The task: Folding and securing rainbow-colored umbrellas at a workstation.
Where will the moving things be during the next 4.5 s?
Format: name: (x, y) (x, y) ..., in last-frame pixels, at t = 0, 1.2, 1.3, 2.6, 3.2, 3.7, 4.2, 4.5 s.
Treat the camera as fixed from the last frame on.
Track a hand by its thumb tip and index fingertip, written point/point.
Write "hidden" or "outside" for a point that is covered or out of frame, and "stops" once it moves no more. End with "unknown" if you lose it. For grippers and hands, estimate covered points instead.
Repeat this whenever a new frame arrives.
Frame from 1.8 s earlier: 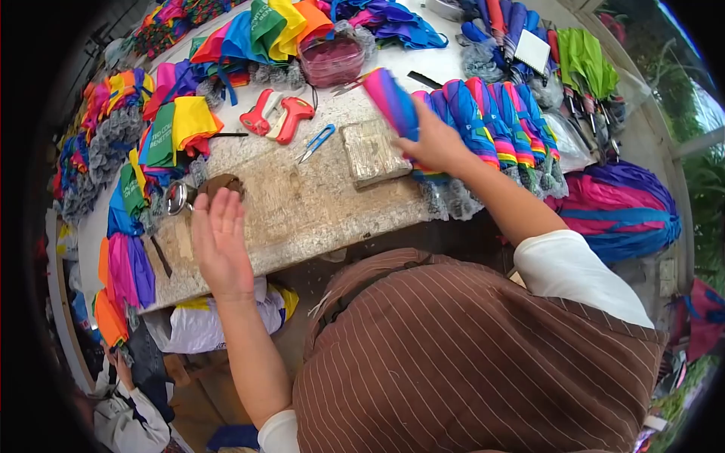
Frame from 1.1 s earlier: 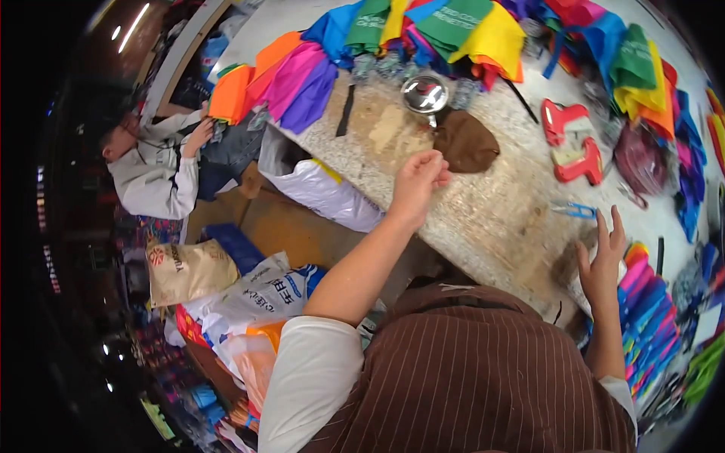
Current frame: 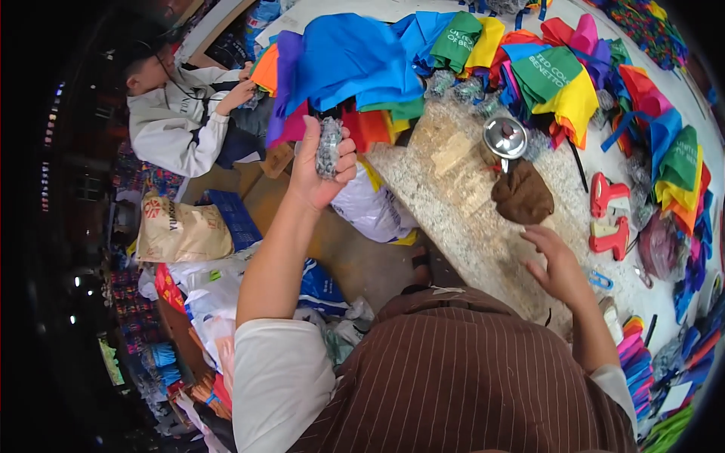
rainbow folding umbrella: (340, 79) hidden hidden (619, 321) (460, 327) (498, 332) (501, 339) (550, 352)
left hand: (309, 117)/(347, 133) (451, 452)/(452, 438) (442, 452)/(443, 439) (384, 359)/(404, 307) (423, 275)/(441, 227) (415, 298)/(458, 247) (455, 362)/(462, 338) (379, 364)/(381, 333)

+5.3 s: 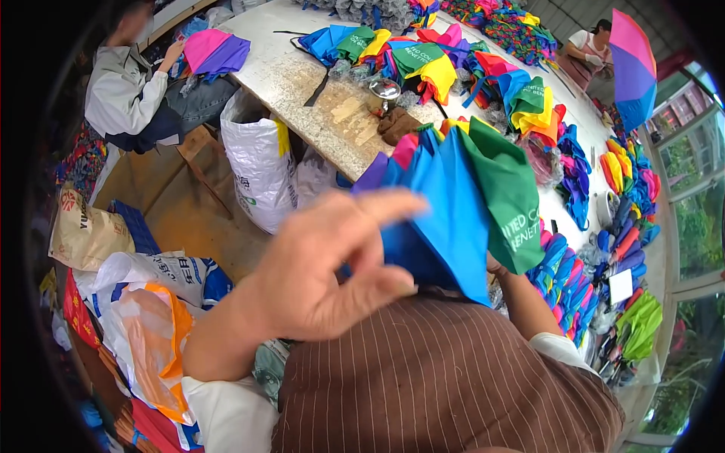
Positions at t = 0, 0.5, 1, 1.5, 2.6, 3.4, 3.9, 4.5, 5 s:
rainbow folding umbrella: (453, 210) (442, 192) (435, 192) (430, 215) (497, 175) (463, 199) (443, 176) (375, 139) (395, 184)
left hand: (424, 293)/(416, 198) (440, 228)/(410, 187) (446, 175)/(483, 193) (476, 188)/(492, 164) (389, 64)/(363, 60) (371, 99)/(380, 98) (377, 183)/(388, 155) (291, 118)/(322, 94) (404, 202)/(389, 149)
right hand: (459, 250)/(460, 221) (462, 211)/(467, 182) (441, 211)/(427, 189) (452, 209)/(450, 195) (502, 179)/(481, 172) (452, 243)/(449, 223) (431, 249)/(423, 222) (413, 227)/(400, 218) (463, 219)/(469, 209)

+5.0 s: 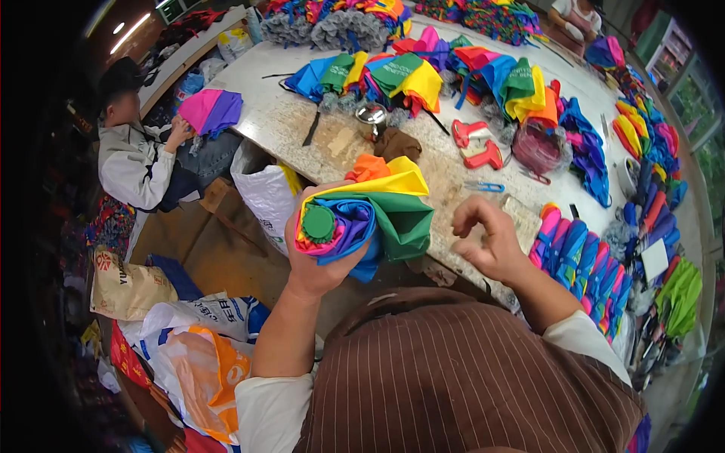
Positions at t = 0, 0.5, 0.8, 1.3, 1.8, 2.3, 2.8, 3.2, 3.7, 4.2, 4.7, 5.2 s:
rainbow folding umbrella: (362, 221) (386, 280) (398, 296) (411, 297) (420, 299) (418, 303) (427, 278) (422, 247) (417, 226) (437, 237) (405, 228) (387, 190)
left hand: (374, 236)/(351, 189) (378, 313)/(355, 277) (373, 335)/(363, 306) (381, 350)/(391, 334) (390, 353)/(401, 340) (394, 349)/(404, 339) (387, 304)/(383, 276) (414, 211)/(389, 130) (424, 198)/(394, 121) (418, 159)/(398, 100) (388, 193)/(383, 161) (377, 163)/(359, 139)
right hand: (445, 237)/(454, 224) (474, 251)/(475, 241) (453, 312)/(446, 305) (457, 314)/(464, 297) (436, 296)/(432, 283) (435, 296)/(425, 285) (460, 191)/(446, 170) (403, 239)/(362, 236) (423, 294)/(381, 245) (441, 286)/(399, 255) (412, 265)/(404, 227) (397, 237)/(394, 255)

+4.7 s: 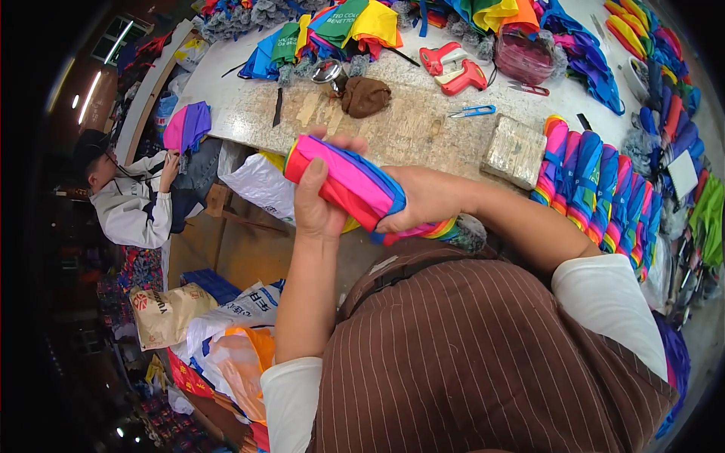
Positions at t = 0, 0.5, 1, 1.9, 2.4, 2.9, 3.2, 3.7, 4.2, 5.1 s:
rainbow folding umbrella: (362, 193) (312, 165) (367, 199) (356, 236) (561, 155) (570, 155) stops
rainbow folding umbrella: (187, 128) (187, 128) (187, 128) (187, 128) (187, 128) (187, 128) (187, 128) (187, 128) (238, 115) (251, 122)
left hand: (320, 166)/(319, 128) (287, 143)/(264, 125) (253, 185)/(294, 154) (288, 196)/(280, 155) (311, 151)/(332, 142) (403, 189)/(434, 208) (431, 33)/(452, 46) (326, 84)/(320, 74) (237, 131)/(234, 125) (235, 199)/(254, 185)
right hand: (386, 229)/(373, 187) (350, 209)/(355, 227) (377, 157)/(362, 148) (361, 271)/(341, 245) (541, 164)/(569, 138) (502, 135)/(510, 108) (431, 61)/(435, 48) (405, 29)/(414, 21) (420, 39)/(419, 38) (262, 93)/(254, 108)

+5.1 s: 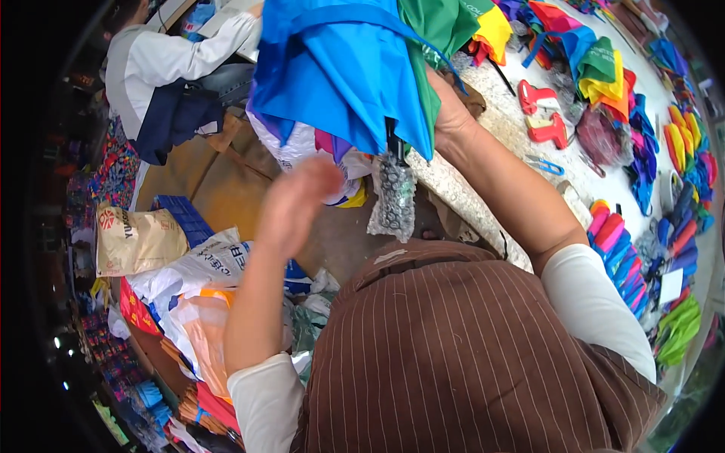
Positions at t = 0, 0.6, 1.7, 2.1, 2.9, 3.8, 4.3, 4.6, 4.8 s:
rainbow folding umbrella: (357, 74) hidden hidden (608, 10) (442, 118) (458, 36) (480, 55) (509, 79) (508, 109)
left hand: (301, 168)/(327, 156) (490, 128)/(480, 144) (409, 288)/(419, 197) (468, 125)/(439, 71) (347, 138)/(364, 124) (322, 54)/(341, 37) outside outside outside
right hand: (403, 50)/(367, 58) (545, 54)/(508, 29) unknown

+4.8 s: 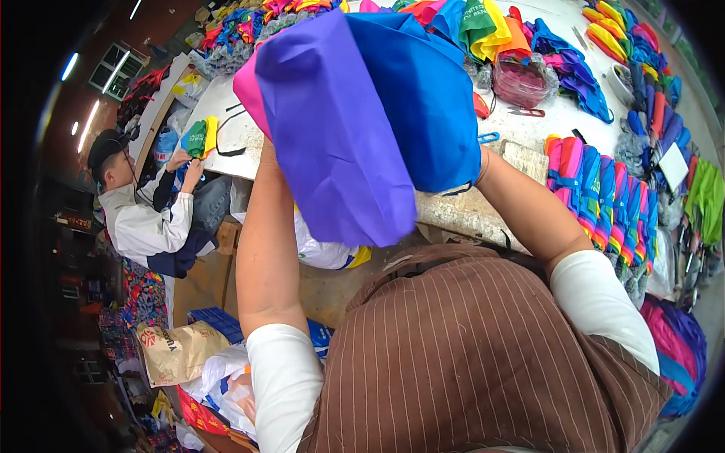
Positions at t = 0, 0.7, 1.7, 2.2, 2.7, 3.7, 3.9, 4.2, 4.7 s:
rainbow folding umbrella: (360, 125) (417, 145) (450, 160) (459, 164) (455, 169) (422, 181) (418, 208) (426, 188) (443, 191)
left hand: (303, 69)/(303, 51) (355, 130)/(360, 113) (443, 240)/(414, 215) (443, 241)/(420, 216) (435, 259)/(437, 221) (317, 188)/(337, 182) (302, 185)/(369, 162) (363, 176)/(369, 178) (273, 102)/(304, 70)

